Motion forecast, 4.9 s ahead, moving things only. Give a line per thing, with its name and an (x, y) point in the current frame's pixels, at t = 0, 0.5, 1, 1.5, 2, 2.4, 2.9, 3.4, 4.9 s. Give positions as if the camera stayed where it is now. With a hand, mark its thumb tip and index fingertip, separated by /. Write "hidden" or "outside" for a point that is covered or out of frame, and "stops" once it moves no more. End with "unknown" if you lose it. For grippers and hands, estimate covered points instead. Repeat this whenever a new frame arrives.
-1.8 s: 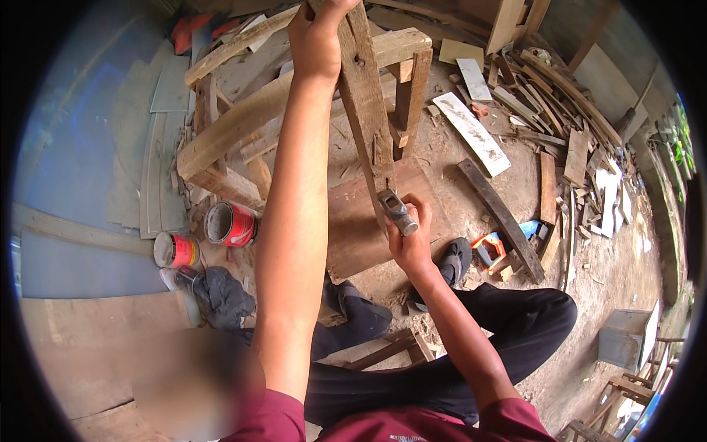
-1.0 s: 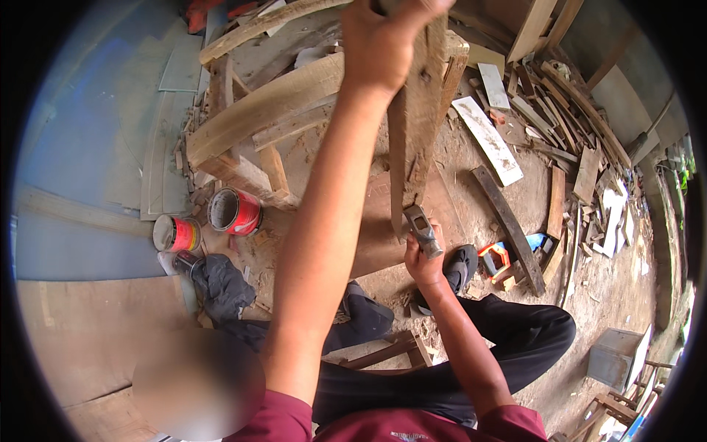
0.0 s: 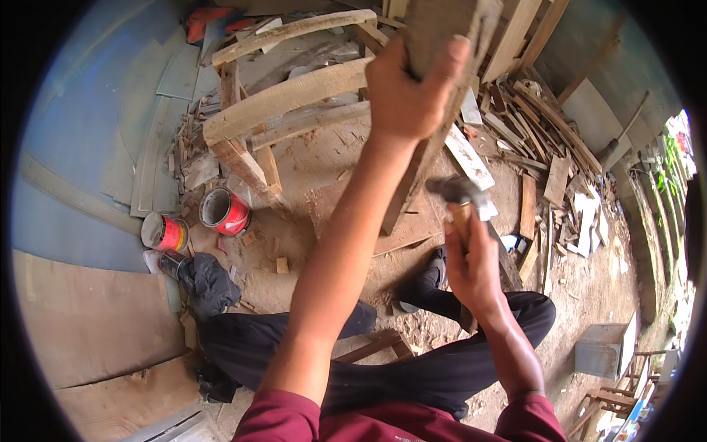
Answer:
claw hammer with wooden handle: (463, 224) (442, 247) (460, 218) (458, 232) (435, 249) (423, 234) (432, 251) (463, 226) (445, 293)
tapered wooden beam with nails: (444, 83) (456, 76) (449, 74) (435, 70) (414, 59) (399, 69) (402, 65) (430, 81) (267, 150)
left hand: (468, 48)/(444, 53) (459, 36)/(446, 52) (443, 31)/(443, 56) (410, 17)/(429, 65) (360, 22)/(402, 26) (334, 24)/(394, 41) (345, 21)/(398, 33) (395, 29)/(430, 40) (182, 146)/(240, 106)
right hand: (449, 228)/(455, 204) (440, 247)/(443, 237) (446, 224)/(451, 221) (438, 236)/(440, 225) (427, 253)/(436, 241) (418, 243)/(426, 234) (429, 246)/(434, 239) (442, 230)/(446, 223) (436, 282)/(435, 291)

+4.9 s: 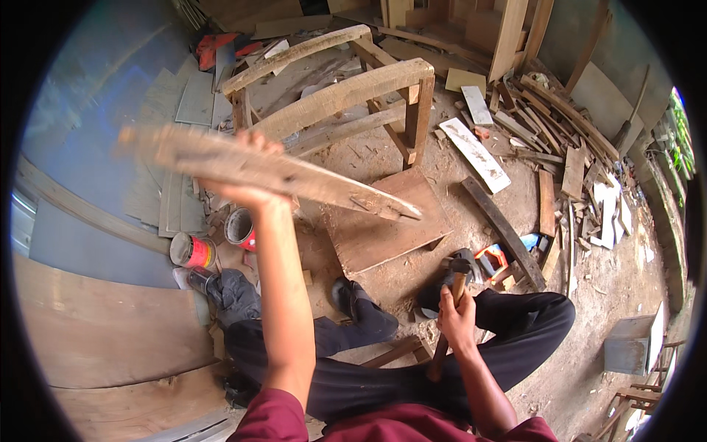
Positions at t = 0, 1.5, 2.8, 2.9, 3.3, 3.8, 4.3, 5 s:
claw hammer with wooden handle: (455, 295) (475, 269) (510, 145) (504, 177) (515, 163) (500, 219) (505, 201) (494, 232)
tapered wooden beam with nails: (271, 173) (386, 239) (407, 232) (414, 232) (417, 231) (413, 236) stops
left hand: (196, 177)/(243, 137) (414, 235)/(397, 219) (443, 226)/(422, 214) (446, 227)/(425, 215) (448, 229)/(427, 216) (449, 232)/(427, 219) (445, 232)/(422, 220) (450, 237)/(428, 221)
right hand: (446, 285)/(446, 294) (469, 267)/(470, 258) (500, 165)/(497, 180) (491, 194)/(493, 204) (495, 182)/(495, 199) (500, 209)/(503, 227) (504, 198)/(507, 224) (507, 224)/(505, 241)

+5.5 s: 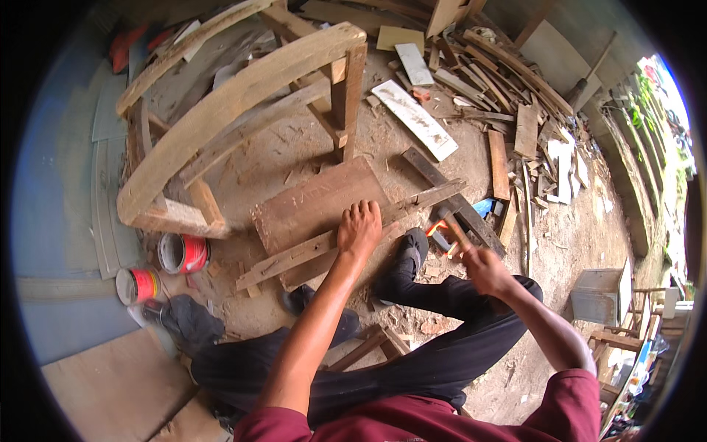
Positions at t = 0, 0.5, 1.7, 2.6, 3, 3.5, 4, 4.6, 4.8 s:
claw hammer with wooden handle: (463, 242) (486, 166) (485, 170) (504, 184) (486, 203) (454, 248) (508, 185) (468, 251) (545, 215)
left hand: (398, 222)/(371, 212) (399, 227)/(371, 211) (400, 226)/(372, 210) (404, 230)/(375, 211) (404, 231)/(376, 210) (406, 234)/(379, 208) (403, 236)/(376, 210) (408, 238)/(380, 212) (408, 240)/(380, 213)
right hand: (468, 239)/(464, 260) (491, 177)/(481, 212) (488, 187)/(478, 221) (488, 199)/(473, 230) (481, 211)/(467, 238) (459, 240)/(455, 269) (504, 209)/(482, 236) (477, 242)/(471, 274) (520, 239)/(491, 246)

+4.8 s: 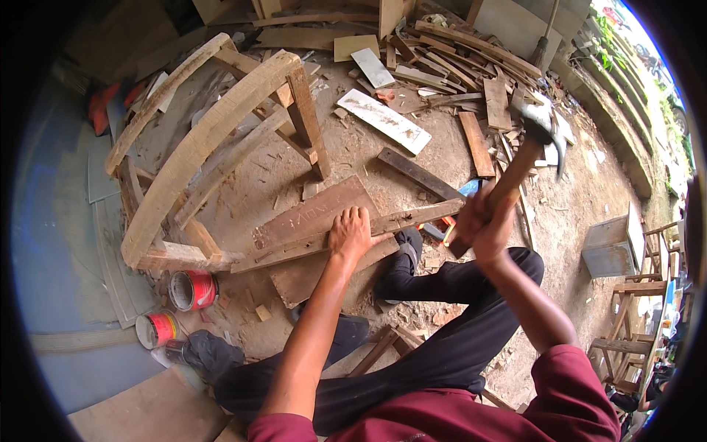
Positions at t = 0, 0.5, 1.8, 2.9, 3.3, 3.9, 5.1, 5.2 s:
claw hammer with wooden handle: (511, 177) (447, 266) (445, 221) (457, 262) (447, 258) (438, 229) (420, 253) (424, 255)
tapered wooden beam with nails: (349, 233) (354, 233) (354, 235) (338, 258) (337, 264) (333, 256) (334, 252) (332, 251)
left hand: (394, 237)/(362, 218) (394, 235)/(361, 217) (398, 233)/(368, 212) (366, 265)/(343, 235) (360, 268)/(346, 247) (366, 263)/(340, 237) (365, 250)/(334, 232) (364, 249)/(333, 232)
right hand: (490, 207)/(466, 222) (454, 251)/(455, 272) (456, 208)/(454, 230) (453, 274)/(441, 282) (447, 267)/(435, 278) (435, 247)/(421, 258) (421, 270)/(418, 283) (416, 266)/(415, 275)

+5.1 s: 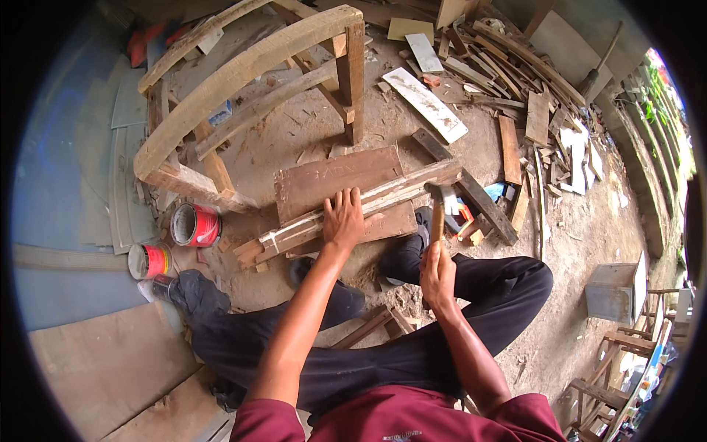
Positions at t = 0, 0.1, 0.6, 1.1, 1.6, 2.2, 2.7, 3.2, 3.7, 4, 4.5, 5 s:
claw hammer with wooden handle: (436, 230) (441, 232) (438, 239) (437, 246) (440, 245) (452, 236) (431, 250) (460, 252) (453, 225) (526, 181) (464, 218) (527, 183)
tapered wooden beam with nails: (349, 210) (347, 209) (351, 208) (350, 208) (352, 206) (352, 206) (358, 204) (374, 201) stops
left hand: (381, 215)/(354, 190) (380, 214)/(353, 190) (383, 213)/(354, 192) (384, 213)/(354, 190) (385, 212)/(356, 191) (384, 214)/(355, 190) (384, 213)/(357, 189) (399, 194)/(386, 181) (401, 213)/(388, 189) (399, 212)/(387, 189) (404, 209)/(389, 187) (405, 212)/(390, 191)
right hand: (435, 246)/(427, 261) (430, 241)/(426, 251) (432, 250)/(431, 257) (428, 250)/(431, 256) (429, 255)/(427, 254) (444, 245)/(438, 255) (428, 253)/(429, 261) (457, 263)/(443, 274) (451, 235)/(441, 250) (509, 220)/(484, 218) (466, 230)/(450, 244) (504, 209)/(482, 219)

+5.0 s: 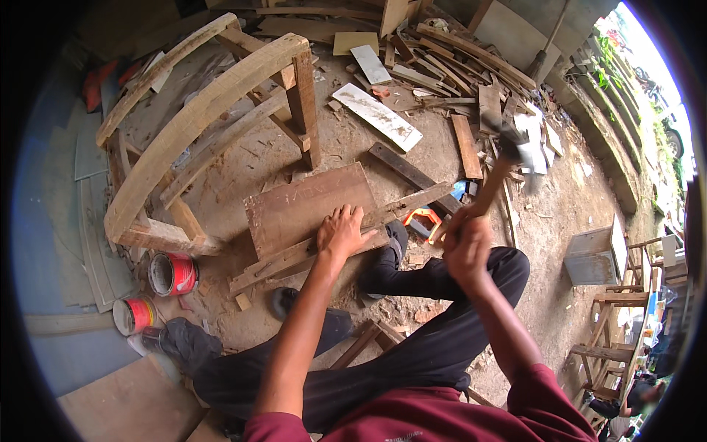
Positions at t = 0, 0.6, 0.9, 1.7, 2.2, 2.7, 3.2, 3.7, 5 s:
claw hammer with wooden handle: (488, 190) (428, 243) (559, 224) (546, 242) (441, 273) (387, 283) (389, 304) (375, 303) (291, 297)
tapered wooden beam with nails: (345, 232) (345, 229) (345, 230) (343, 231) (337, 216) (315, 221) (319, 227) (316, 221) (227, 244)
left hand: (374, 233)/(356, 214) (374, 232)/(355, 212) (371, 234)/(351, 215) (371, 232)/(350, 213) (360, 221)/(337, 198) (306, 232)/(305, 232) (300, 252)/(299, 239) (291, 259)/(291, 245) (180, 275)/(201, 241)
right hand: (469, 220)/(450, 231) (431, 253)/(424, 267) (511, 242)/(481, 232) (502, 259)/(474, 251) (445, 284)/(434, 307) (410, 292)/(419, 320) (416, 310)/(437, 339) (396, 320)/(407, 336) (310, 313)/(333, 325)

